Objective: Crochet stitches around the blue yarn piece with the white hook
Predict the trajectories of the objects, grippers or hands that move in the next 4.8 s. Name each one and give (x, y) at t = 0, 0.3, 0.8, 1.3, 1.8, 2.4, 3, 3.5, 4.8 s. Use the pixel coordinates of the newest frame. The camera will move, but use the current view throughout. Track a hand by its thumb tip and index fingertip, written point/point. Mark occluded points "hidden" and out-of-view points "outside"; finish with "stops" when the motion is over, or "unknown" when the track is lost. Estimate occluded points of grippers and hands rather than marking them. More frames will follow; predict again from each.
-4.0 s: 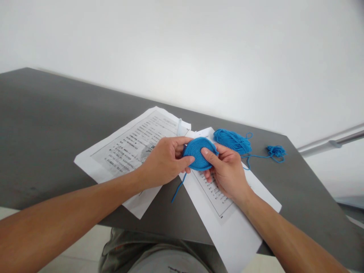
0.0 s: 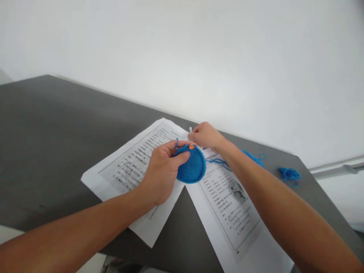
round blue crochet piece: (192, 165) (194, 172) (199, 181) (198, 182) (199, 182) (199, 182) (199, 182) (201, 184) (198, 186)
white crochet hook: (191, 132) (234, 128) (248, 176) (233, 179) (232, 178) (235, 180) (235, 180) (232, 179) (227, 177)
left hand: (200, 152)/(196, 146) (202, 155)/(200, 156) (203, 163)/(206, 165) (204, 162)/(206, 166) (204, 163)/(206, 166) (203, 165)/(209, 166) (203, 164)/(206, 169) (205, 165)/(209, 164) (208, 170)/(201, 152)
right hand: (186, 132)/(189, 130) (227, 114)/(234, 126) (225, 176)/(230, 166) (221, 175)/(214, 175) (220, 174)/(213, 172) (219, 180)/(215, 171) (219, 177)/(217, 172) (215, 177)/(213, 168) (213, 174)/(213, 165)

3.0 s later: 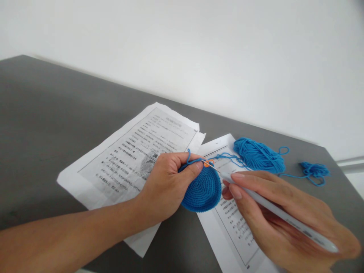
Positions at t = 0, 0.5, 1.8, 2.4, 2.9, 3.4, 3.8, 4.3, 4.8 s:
round blue crochet piece: (202, 187) (204, 190) (201, 194) (204, 203) (206, 208) (205, 210) (205, 212) (203, 206) (204, 203)
white crochet hook: (268, 206) (261, 201) (249, 192) (254, 195) (272, 220) (272, 216) (281, 224) (304, 213) (301, 222)
left hand: (207, 163)/(212, 170) (210, 164)/(215, 163) (214, 174)/(204, 147) (220, 184)/(185, 130) (230, 191)/(191, 133) (227, 191)/(192, 132) (228, 192)/(194, 132) (220, 182)/(191, 129) (214, 176)/(192, 128)
right hand: (231, 185)/(230, 180) (225, 184)/(223, 174) (223, 179)/(224, 170) (225, 184)/(228, 175) (232, 196)/(240, 187) (234, 199)/(239, 188) (238, 204)/(245, 193) (275, 206)/(265, 190) (254, 199)/(250, 193)

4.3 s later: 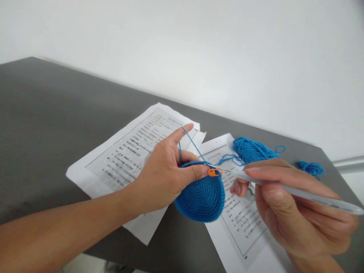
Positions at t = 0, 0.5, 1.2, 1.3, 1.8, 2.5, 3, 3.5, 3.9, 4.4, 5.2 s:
round blue crochet piece: (201, 194) (202, 191) (206, 190) (207, 189) (203, 183) (206, 185) (205, 184) (205, 190) (203, 188) (199, 186) (207, 191)
white crochet hook: (284, 189) (282, 196) (252, 201) (257, 197) (246, 193) (234, 201) (233, 199) (230, 206) (229, 202) (233, 195) (260, 203)
left hand: (216, 170)/(191, 126) (211, 166)/(191, 125) (210, 166)/(198, 125) (214, 168)/(198, 127) (217, 163)/(196, 127) (213, 163)/(219, 158) (214, 163)/(217, 158) (211, 168)/(220, 168) (211, 168)/(217, 166) (210, 162)/(211, 154) (222, 172)/(206, 128)
right hand: (263, 187)/(254, 172) (246, 183)/(240, 174) (222, 186)/(218, 173) (226, 183)/(227, 168) (221, 183)/(226, 158) (220, 174)/(226, 177) (220, 175)/(229, 182) (219, 177)/(219, 175) (215, 191)/(224, 190) (221, 182)/(219, 186) (227, 180)/(221, 166)

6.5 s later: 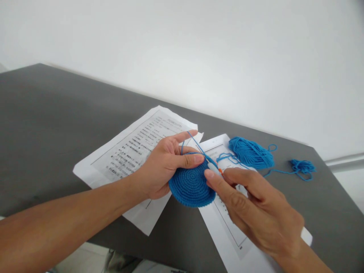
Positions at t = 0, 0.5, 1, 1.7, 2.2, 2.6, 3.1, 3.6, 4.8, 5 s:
round blue crochet piece: (192, 184) (193, 180) (191, 175) (189, 178) (193, 179) (199, 181) (189, 186) (187, 181) (181, 183) (181, 186)
white crochet hook: (214, 169) (208, 164) (211, 171) (265, 199) (235, 165) (237, 187) (232, 203) (267, 195) hidden hidden
left hand: (218, 159)/(199, 132) (214, 160)/(194, 125) (203, 154)/(187, 116) (203, 162)/(201, 123) (209, 161)/(198, 119) (212, 159)/(195, 123) (221, 160)/(206, 125) (218, 160)/(203, 128) (207, 168)/(208, 145) (207, 171)/(211, 152)
right hand: (220, 185)/(199, 183) (215, 194)/(199, 164) (221, 194)/(197, 178) (238, 188)/(223, 179) (242, 153)/(223, 153) (220, 171)/(213, 157) (209, 189)/(214, 167) (232, 187)/(237, 172) unknown

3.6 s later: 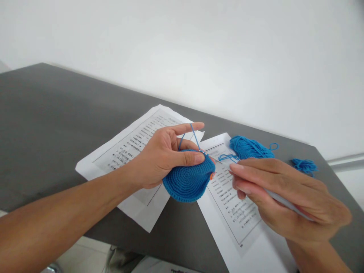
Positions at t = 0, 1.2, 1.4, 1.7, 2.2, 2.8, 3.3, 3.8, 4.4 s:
round blue crochet piece: (188, 179) (182, 181) (182, 184) (183, 186) (197, 180) (198, 184) (198, 186) (196, 183) (195, 176)
white crochet hook: (267, 193) hidden hidden (259, 174) (240, 165) (241, 168) (262, 177) (270, 184) (246, 193)
left hand: (219, 158)/(204, 126) (207, 166)/(209, 144) (208, 169)/(212, 151) (211, 171)/(215, 154) (219, 168)/(211, 136) (222, 165)/(201, 132) (223, 167)/(201, 133) (215, 171)/(201, 130) (206, 161)/(198, 124)

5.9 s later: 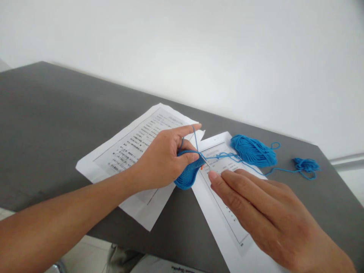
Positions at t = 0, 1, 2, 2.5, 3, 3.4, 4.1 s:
round blue crochet piece: (188, 171) (195, 170) (188, 177) (184, 175) (181, 177) (181, 179) (193, 178)
white crochet hook: (210, 168) (240, 177) (251, 199) (262, 202) (270, 205) (271, 201) (236, 165)
left hand: (203, 156)/(201, 125) (208, 154)/(202, 124) (209, 156)/(210, 132) (206, 162)/(207, 141) (202, 164)/(209, 151) (203, 167)/(209, 156) (212, 162)/(215, 149)
right hand: (238, 203)/(206, 187) (223, 162)/(217, 154) (219, 181)/(217, 164) (232, 183)/(221, 170) (236, 190)/(227, 182) (240, 191)/(230, 182) (235, 154)/(224, 154)

